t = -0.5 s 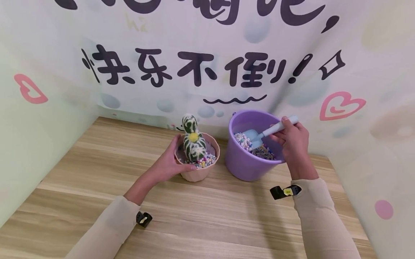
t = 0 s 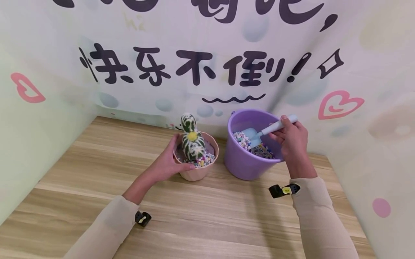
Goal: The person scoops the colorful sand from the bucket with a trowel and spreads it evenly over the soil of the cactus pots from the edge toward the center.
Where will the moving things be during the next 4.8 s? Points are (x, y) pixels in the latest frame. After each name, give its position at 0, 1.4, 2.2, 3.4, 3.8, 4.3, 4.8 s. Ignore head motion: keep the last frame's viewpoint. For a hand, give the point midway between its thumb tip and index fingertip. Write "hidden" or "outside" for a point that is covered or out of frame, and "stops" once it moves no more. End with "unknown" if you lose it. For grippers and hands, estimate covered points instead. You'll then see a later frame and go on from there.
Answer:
light blue trowel: (265, 132) (270, 128) (266, 125) (249, 126) stops
right hand: (281, 116) (291, 116) (288, 115) (270, 112) (268, 111) (269, 109) (268, 107)

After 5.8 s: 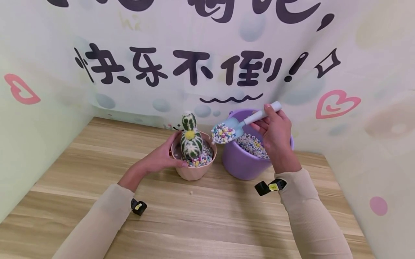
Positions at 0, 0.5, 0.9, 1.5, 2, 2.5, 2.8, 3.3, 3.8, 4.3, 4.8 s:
light blue trowel: (246, 122) (245, 121) (245, 120) (245, 119) (245, 118) (242, 116) (240, 114) (238, 112) (233, 114) (240, 112) (262, 108)
right hand: (265, 104) (264, 101) (263, 100) (263, 99) (262, 97) (259, 97) (257, 95) (254, 94) (251, 98) (258, 94) (284, 90)

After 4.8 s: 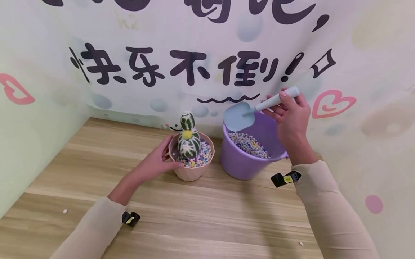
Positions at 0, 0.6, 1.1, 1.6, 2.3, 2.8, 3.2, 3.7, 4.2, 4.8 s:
light blue trowel: (259, 108) (274, 110) (272, 115) (262, 116) (255, 120) (252, 122) (251, 124) (252, 127) (254, 129) (257, 130)
right hand: (280, 90) (291, 92) (284, 99) (272, 102) (264, 108) (258, 113) (257, 113) (258, 112) (259, 111) (262, 111)

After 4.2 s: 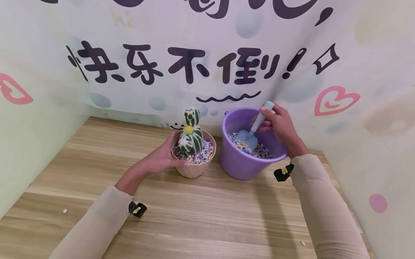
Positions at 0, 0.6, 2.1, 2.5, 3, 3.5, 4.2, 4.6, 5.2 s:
light blue trowel: (255, 127) (258, 129) (260, 125) (264, 123) (266, 125) (266, 131) (260, 136) (256, 135) (253, 135)
right hand: (259, 109) (263, 109) (274, 106) (282, 104) (287, 109) (290, 118) (286, 123) (281, 121) (278, 121)

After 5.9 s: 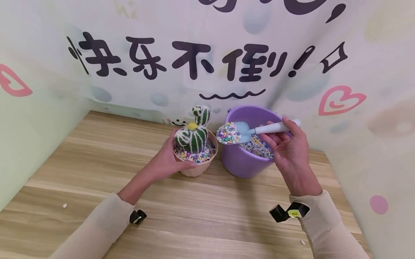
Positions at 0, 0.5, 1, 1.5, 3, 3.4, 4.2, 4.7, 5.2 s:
light blue trowel: (257, 131) (256, 130) (254, 129) (254, 128) (252, 124) (253, 123) (250, 118) (247, 116) (245, 115)
right hand: (281, 118) (280, 117) (278, 114) (276, 113) (275, 109) (275, 108) (272, 103) (268, 101) (265, 100)

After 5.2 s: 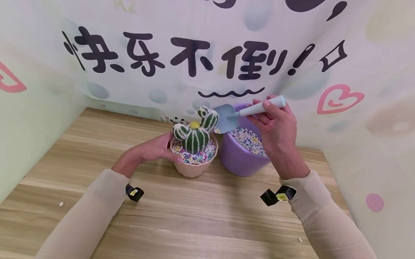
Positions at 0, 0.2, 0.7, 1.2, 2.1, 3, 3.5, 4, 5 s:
light blue trowel: (244, 113) (244, 112) (243, 113) (245, 112) (266, 112) (275, 117) (274, 117) (273, 117) (270, 119)
right hand: (265, 99) (265, 99) (264, 103) (266, 102) (293, 101) (297, 105) (293, 105) (287, 102) (271, 105)

